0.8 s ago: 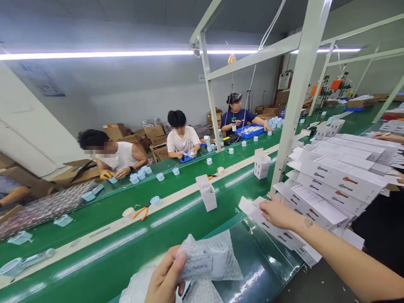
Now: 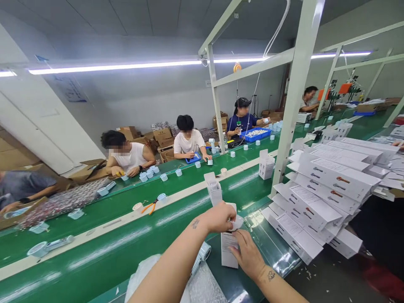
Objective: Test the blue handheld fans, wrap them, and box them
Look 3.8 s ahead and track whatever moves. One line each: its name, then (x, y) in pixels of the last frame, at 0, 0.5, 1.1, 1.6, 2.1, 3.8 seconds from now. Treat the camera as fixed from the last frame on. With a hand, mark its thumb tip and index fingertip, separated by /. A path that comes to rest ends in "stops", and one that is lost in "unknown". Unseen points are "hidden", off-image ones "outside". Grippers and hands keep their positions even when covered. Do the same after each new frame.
light blue handheld fan: (217, 239) (224, 238) (230, 246) hidden hidden hidden
bubble wrap bag: (235, 222) (224, 236) (230, 245) hidden hidden hidden
white product box: (230, 247) (231, 255) (230, 252) (229, 244) (228, 248) (228, 251)
left hand: (230, 228)/(231, 227) (216, 238)/(218, 236) (224, 246)/(229, 248) (231, 264)/(231, 262) (229, 262)/(230, 259) (226, 255)/(230, 253)

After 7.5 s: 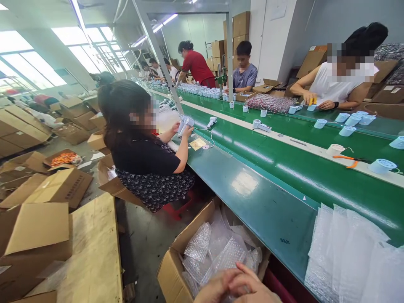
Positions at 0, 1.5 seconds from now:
bunch of bubble wrap bags: (224, 252) (246, 265)
right hand: outside (265, 275)/(258, 267)

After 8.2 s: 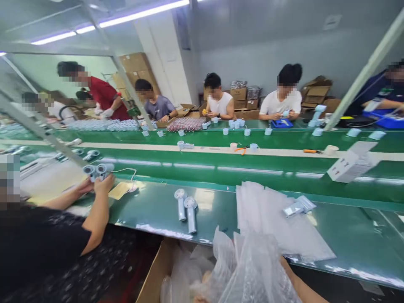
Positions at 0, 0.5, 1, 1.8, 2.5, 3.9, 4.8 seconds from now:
light blue handheld fan: (299, 206) (299, 206) (301, 192) (266, 202) stops
bunch of bubble wrap bags: hidden hidden (365, 214) (284, 217) (285, 202) stops
light blue handheld fan: (191, 213) (191, 213) (191, 213) (191, 213) (210, 204) (367, 236) (379, 254)

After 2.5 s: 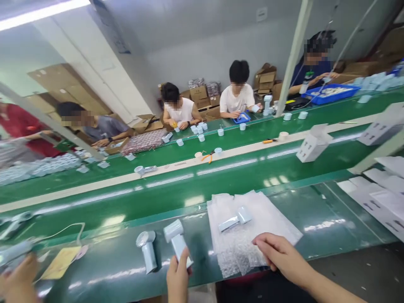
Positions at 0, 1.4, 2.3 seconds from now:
light blue handheld fan: (178, 242) (315, 233) (326, 248)
left hand: (188, 248)/(190, 259) (295, 214)/(297, 217) (315, 225)/(320, 223)
right hand: (256, 240)/(252, 244) (349, 235)/(317, 212) (328, 245)/(310, 223)

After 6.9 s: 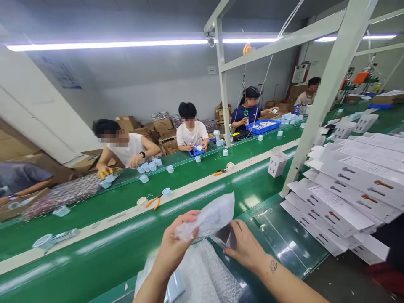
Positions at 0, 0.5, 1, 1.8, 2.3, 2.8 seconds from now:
light blue handheld fan: (203, 221) (232, 243) (233, 239) hidden hidden hidden
bubble wrap bag: (207, 218) (232, 242) (233, 238) hidden hidden hidden
white product box: (226, 237) (225, 243) (226, 234) (205, 199) (209, 194) (209, 194)
light blue handheld fan: hidden hidden hidden outside outside (214, 293)
left hand: (197, 230)/(194, 223) (225, 249)/(231, 231) (235, 254)/(234, 246) outside unknown
right hand: (230, 250)/(227, 222) (230, 261)/(231, 237) (235, 251)/(233, 229) (190, 209)/(207, 189) (145, 299)/outside outside/(204, 284)

